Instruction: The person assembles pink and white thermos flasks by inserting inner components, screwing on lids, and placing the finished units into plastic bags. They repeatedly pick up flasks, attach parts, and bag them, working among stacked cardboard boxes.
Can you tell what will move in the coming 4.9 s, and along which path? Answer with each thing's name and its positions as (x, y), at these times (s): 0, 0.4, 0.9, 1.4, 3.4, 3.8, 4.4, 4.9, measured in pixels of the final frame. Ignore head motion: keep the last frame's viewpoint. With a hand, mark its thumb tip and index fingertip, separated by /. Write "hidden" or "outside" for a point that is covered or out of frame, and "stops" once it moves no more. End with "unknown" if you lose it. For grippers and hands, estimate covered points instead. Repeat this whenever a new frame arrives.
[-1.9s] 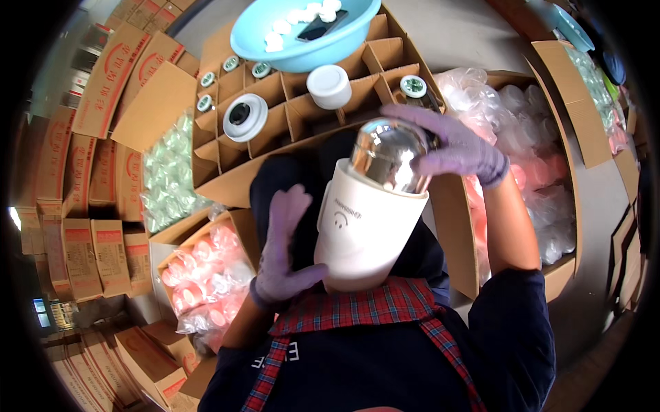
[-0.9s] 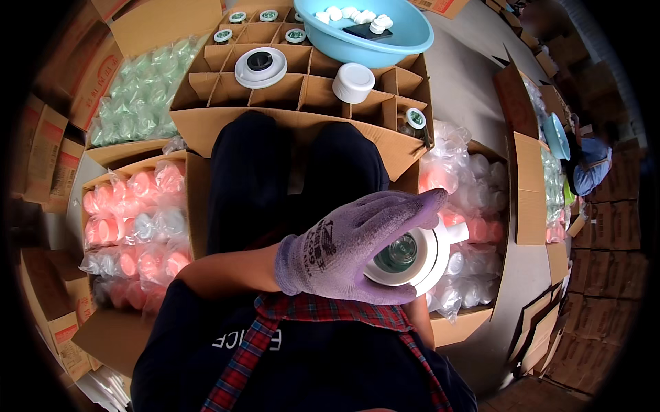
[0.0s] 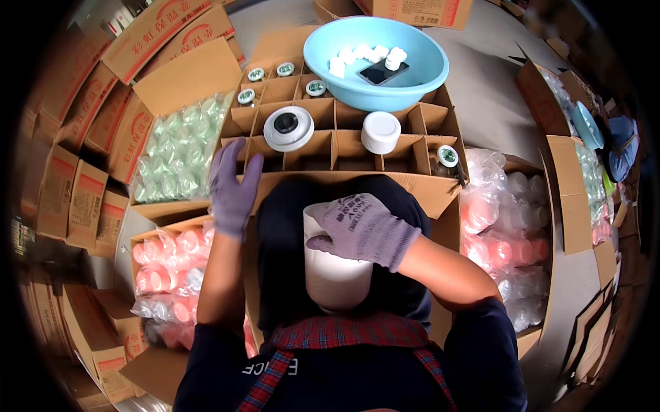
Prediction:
white thermos body: (338, 263) (345, 256) (345, 256) (345, 256) (347, 263) (347, 262) (340, 279) (346, 281)
silver glass liner: (362, 250) (348, 231) (348, 231) (348, 231) hidden hidden hidden hidden
grey thermos base cap: (289, 128) (291, 117) (320, 131) (338, 139) (351, 219) (351, 218) (349, 282) (380, 286)
left hand: (261, 162)/(243, 148) (289, 128)/(274, 111) (309, 184)/(305, 124) (347, 189)/(331, 131) (318, 217)/(339, 200) (316, 211)/(335, 186) (348, 230)/(366, 224) (338, 264)/(338, 253)
right hand: (313, 248)/(328, 225) (349, 180)/(354, 132) (338, 148)/(342, 127) (348, 165)/(359, 120) (370, 287)/(360, 211) (366, 287)/(369, 193) (384, 291)/(366, 270) (417, 215)/(435, 220)

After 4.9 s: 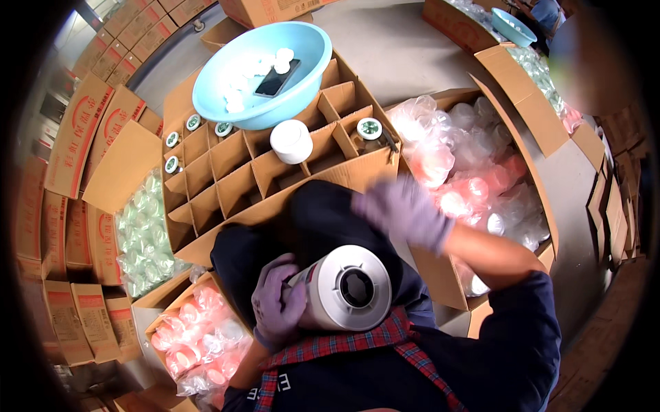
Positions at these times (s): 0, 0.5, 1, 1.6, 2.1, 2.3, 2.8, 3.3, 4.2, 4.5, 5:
white thermos body: (322, 294) (319, 306) (327, 317) (336, 306) (290, 262) (299, 265) (293, 267) (312, 270) (316, 278) (316, 275) (319, 280)
silver glass liner: hidden hidden hidden hidden hidden hidden (274, 225) (310, 245) hidden hidden hidden
grey thermos base cap: (354, 287) (354, 304) (359, 320) (373, 300) (270, 220) (282, 220) hidden hidden hidden hidden hidden
white cup lid: (292, 141) (292, 141) (292, 141) (292, 141) (292, 141) (292, 141) (292, 141) (292, 141) (290, 139) (307, 178) (317, 211)
T-handled tightening tool: (389, 140) (375, 249) (358, 330) (381, 286) (437, 173) hidden hidden hidden hidden hidden hidden
left hand: (302, 284)/(297, 274) (333, 257)/(340, 262) (367, 270)/(367, 275) (339, 322)/(316, 304) (261, 281)/(250, 260) (262, 301)/(270, 281) (268, 280)/(268, 270) (282, 297)/(288, 292) (286, 296)/(290, 281) (284, 294)/(290, 275) (382, 296)/(361, 266)
right hand: (361, 205)/(385, 200) (395, 239)/(385, 223) (390, 340)/(377, 339) (382, 282)/(384, 279) (441, 177)/(440, 161) (394, 136)/(400, 121) (350, 129)/(349, 110) (297, 67)/(289, 62) (291, 157)/(290, 112) (309, 192)/(281, 147) (299, 221)/(313, 201)

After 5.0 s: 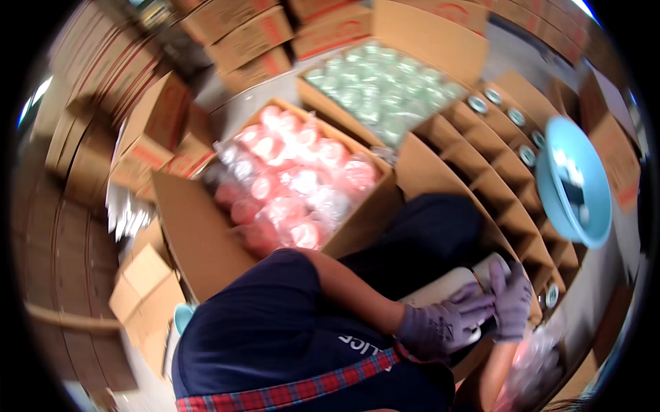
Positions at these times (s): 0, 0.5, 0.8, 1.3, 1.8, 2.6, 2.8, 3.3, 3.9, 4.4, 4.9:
white cup lid: (491, 272) (502, 278) (464, 242) (486, 263) (486, 263) (486, 263) (486, 263) (486, 263) (486, 263) (490, 267) (491, 271)
clear plastic bag: hidden hidden hidden hidden (551, 359) (577, 310) (571, 297) (557, 278) (547, 249) (489, 268) (469, 295)
left hand: (448, 360)/(470, 334) (448, 358)/(474, 335) (429, 348)/(451, 323) (445, 330)/(464, 315) (420, 213)/(428, 214) (535, 186)/(541, 170) (509, 193)/(516, 173) (514, 190)/(533, 169) (496, 185)/(503, 170) (440, 280)/(463, 264) (408, 324)/(437, 318)
right hand: (494, 267)/(503, 268) (516, 289)/(517, 267) (465, 257)/(483, 246) (534, 316)/(546, 309) (544, 358)/(546, 357) (530, 246)/(561, 235) (534, 267)/(565, 269) (566, 271)/(566, 261) (560, 282)/(566, 260) (485, 348)/(479, 338) (430, 370)/(430, 361)

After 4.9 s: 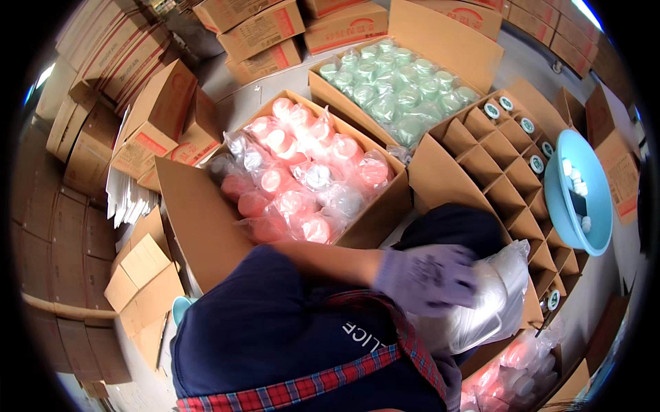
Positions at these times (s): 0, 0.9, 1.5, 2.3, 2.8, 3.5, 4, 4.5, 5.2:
white thermos body: (464, 309) (295, 152) (305, 175) (304, 159) (304, 159) hidden hidden hidden hidden
clear plastic bag: (485, 297) (295, 147) (304, 172) (304, 157) (304, 157) hidden hidden hidden hidden
pink thermos body: hidden hidden hidden (276, 153) (287, 114) (488, 290) (505, 287) stops
pink thermos base cap: hidden hidden hidden hidden (321, 109) (517, 253) (519, 263) (535, 238) (541, 213)
left hand: (425, 321)/(453, 317) (297, 152)/(291, 150) (327, 178)/(325, 173) (298, 152)/(295, 149) (292, 108)/(278, 99) (498, 227)/(509, 223) (511, 240)/(509, 221) (540, 224)/(542, 222) (540, 220)/(547, 196)
right hand: (438, 369)/(437, 359) (462, 330)/(460, 320) (465, 315)/(463, 310) (456, 318)/(461, 306) (458, 301)/(467, 285) (508, 281)/(539, 263) (524, 299)/(537, 286) (563, 225)/(559, 219) (549, 225)/(548, 219)

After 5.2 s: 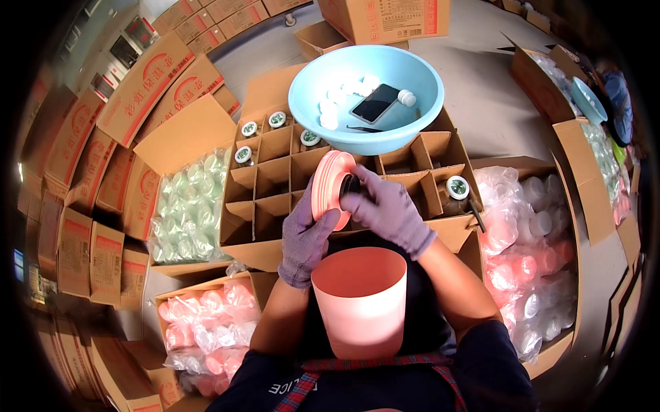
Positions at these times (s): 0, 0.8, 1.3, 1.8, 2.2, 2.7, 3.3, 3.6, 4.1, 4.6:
pink thermos body: (361, 304) (361, 304) (361, 304) (325, 283) (261, 279) (275, 273) (376, 335) (390, 339) (367, 344) (365, 338)
pink thermos base cap: (334, 191) (336, 184) (249, 195) stops
pink cup lid: hidden hidden hidden (401, 338) (379, 302) (320, 187) (328, 189) stops
left hand: (331, 208)/(320, 175) (337, 210)/(323, 170) (228, 195)/(223, 188) (275, 300)/(273, 275) (198, 286)/(210, 270) (217, 284)/(236, 265) (363, 285)/(381, 273) (374, 294)/(392, 285) (355, 366)/(348, 282) (355, 351)/(407, 310)
right hand: (349, 191)/(353, 176) (350, 183)/(349, 183) (387, 212)/(382, 202) (424, 322)/(423, 275) (376, 322)/(393, 269) (314, 198)/(317, 161) (381, 384)/(385, 314) (391, 385)/(399, 316) (377, 370)/(389, 308) (454, 181)/(449, 167)

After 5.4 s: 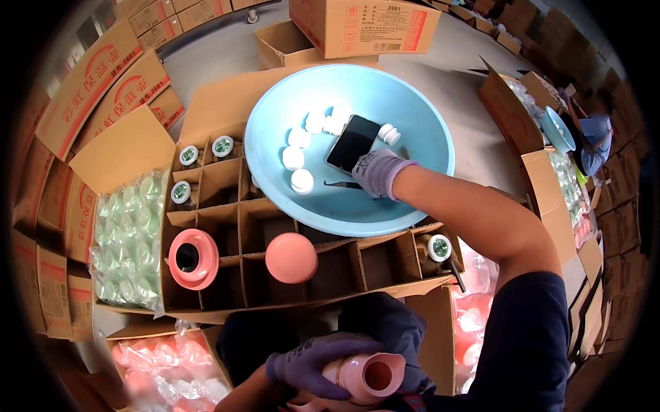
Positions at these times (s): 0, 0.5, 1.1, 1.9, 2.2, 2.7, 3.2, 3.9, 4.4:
pink thermos body: (356, 383) (346, 391) (349, 391) outside outside outside stops
thin metal blade: (343, 185) (343, 185) (364, 187) outside outside outside outside outside outside
left hand: (350, 396)/(378, 346) (341, 400)/(374, 353) (343, 401)/(376, 352) outside/(410, 389) outside/(416, 385) outside/(417, 383) outside/(415, 384) outside/(414, 388) outside/(416, 390)
right hand: (374, 188)/(371, 184) (376, 181)/(375, 177) (382, 178)/(371, 165) outside (454, 407)/(450, 398) (458, 404)/(454, 398) (459, 408)/(456, 399) outside/(460, 406) outside/(463, 406)

